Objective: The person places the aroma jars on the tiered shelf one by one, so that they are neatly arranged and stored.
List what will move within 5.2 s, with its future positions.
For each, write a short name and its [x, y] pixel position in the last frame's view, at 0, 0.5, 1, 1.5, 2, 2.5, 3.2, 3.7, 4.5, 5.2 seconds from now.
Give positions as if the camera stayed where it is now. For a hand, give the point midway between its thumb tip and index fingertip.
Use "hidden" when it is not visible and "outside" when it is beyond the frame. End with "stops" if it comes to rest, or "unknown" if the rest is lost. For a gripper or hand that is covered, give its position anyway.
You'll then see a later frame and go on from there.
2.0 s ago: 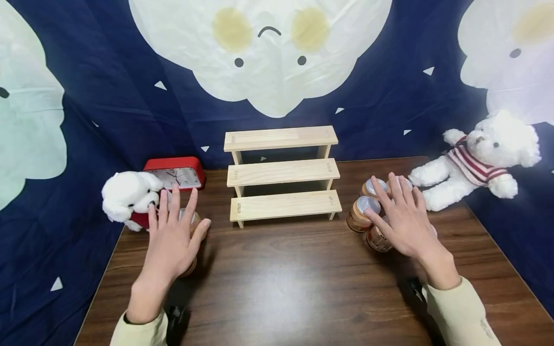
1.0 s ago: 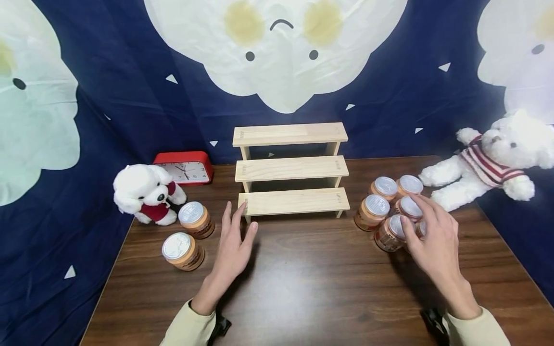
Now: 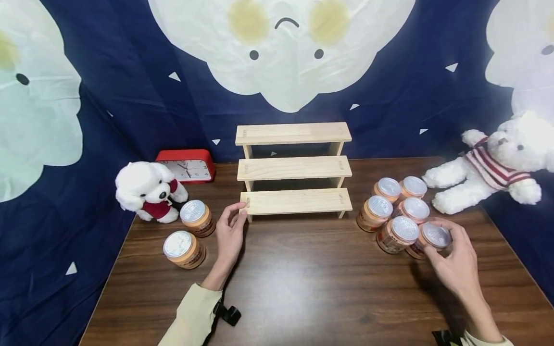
orange aroma jar with silver lid: [430, 239] [429, 239] [433, 238] [450, 236] [446, 226] [402, 219] [352, 208] [336, 195] [313, 179] [294, 165]
right hand: [423, 234] [422, 234] [432, 233] [453, 229] [452, 216] [406, 205] [352, 198] [329, 185] [302, 168] [282, 151]

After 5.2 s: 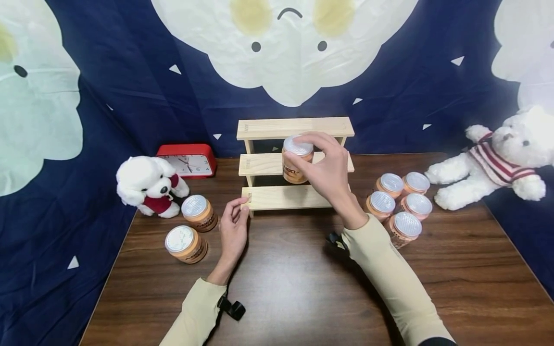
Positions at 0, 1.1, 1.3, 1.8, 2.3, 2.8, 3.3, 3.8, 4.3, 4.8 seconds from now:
orange aroma jar with silver lid: [298, 160] [280, 134] [276, 132] [271, 125] [270, 121] [267, 117] [261, 113] stops
right hand: [284, 146] [264, 120] [260, 119] [255, 112] [255, 106] [256, 106] [251, 102] [253, 101] [258, 101] [268, 110]

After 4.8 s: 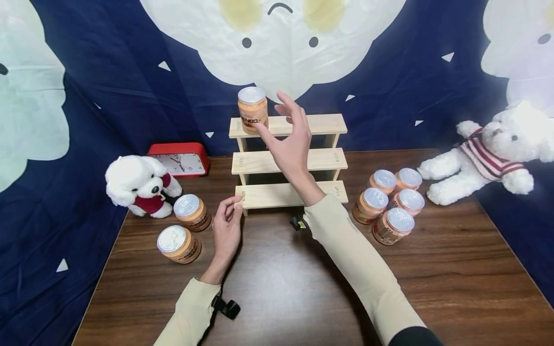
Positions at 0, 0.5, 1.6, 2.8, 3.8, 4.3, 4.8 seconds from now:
right hand: [260, 107] [276, 129] [307, 168] [367, 200] [397, 215] [397, 221] [393, 223]

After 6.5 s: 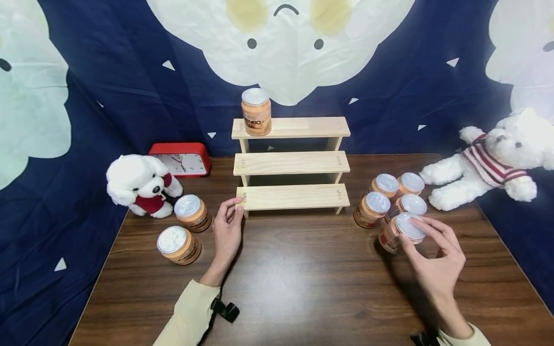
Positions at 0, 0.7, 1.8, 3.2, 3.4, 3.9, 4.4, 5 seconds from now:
pinkish-orange aroma jar with silver lid: [402, 233] [398, 228] [372, 205] [337, 172] [333, 166] [325, 156] [320, 142] [312, 125]
right hand: [404, 229] [400, 225] [373, 200] [333, 162] [328, 155] [318, 143] [312, 128] [304, 111]

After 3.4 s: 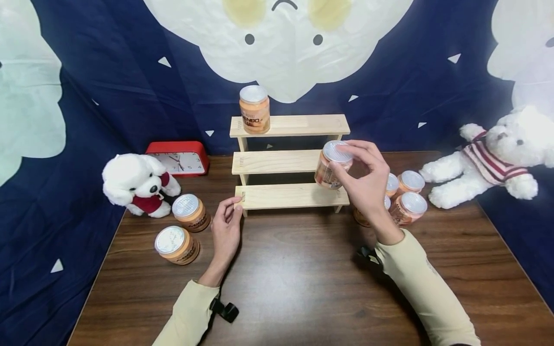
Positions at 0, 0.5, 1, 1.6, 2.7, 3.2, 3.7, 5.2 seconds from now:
pinkish-orange aroma jar with silver lid: [333, 165] [325, 155] [320, 140] [311, 123] [301, 114] [300, 110] stops
right hand: [328, 154] [317, 142] [311, 126] [303, 109] [289, 105] [291, 102] [292, 102] [308, 115]

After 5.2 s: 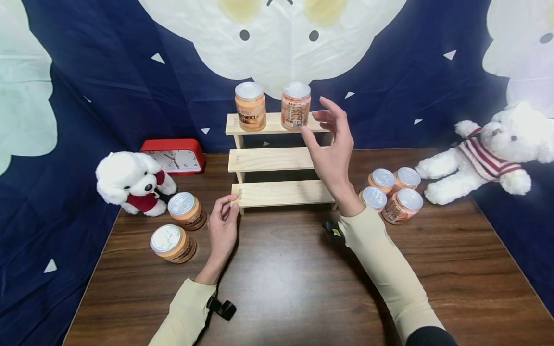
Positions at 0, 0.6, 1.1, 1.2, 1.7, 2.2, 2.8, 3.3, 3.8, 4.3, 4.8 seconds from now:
right hand: [304, 112] [316, 126] [324, 146] [326, 151] [338, 170] [356, 183] [386, 191] [405, 192] [412, 194] [405, 202] [402, 204]

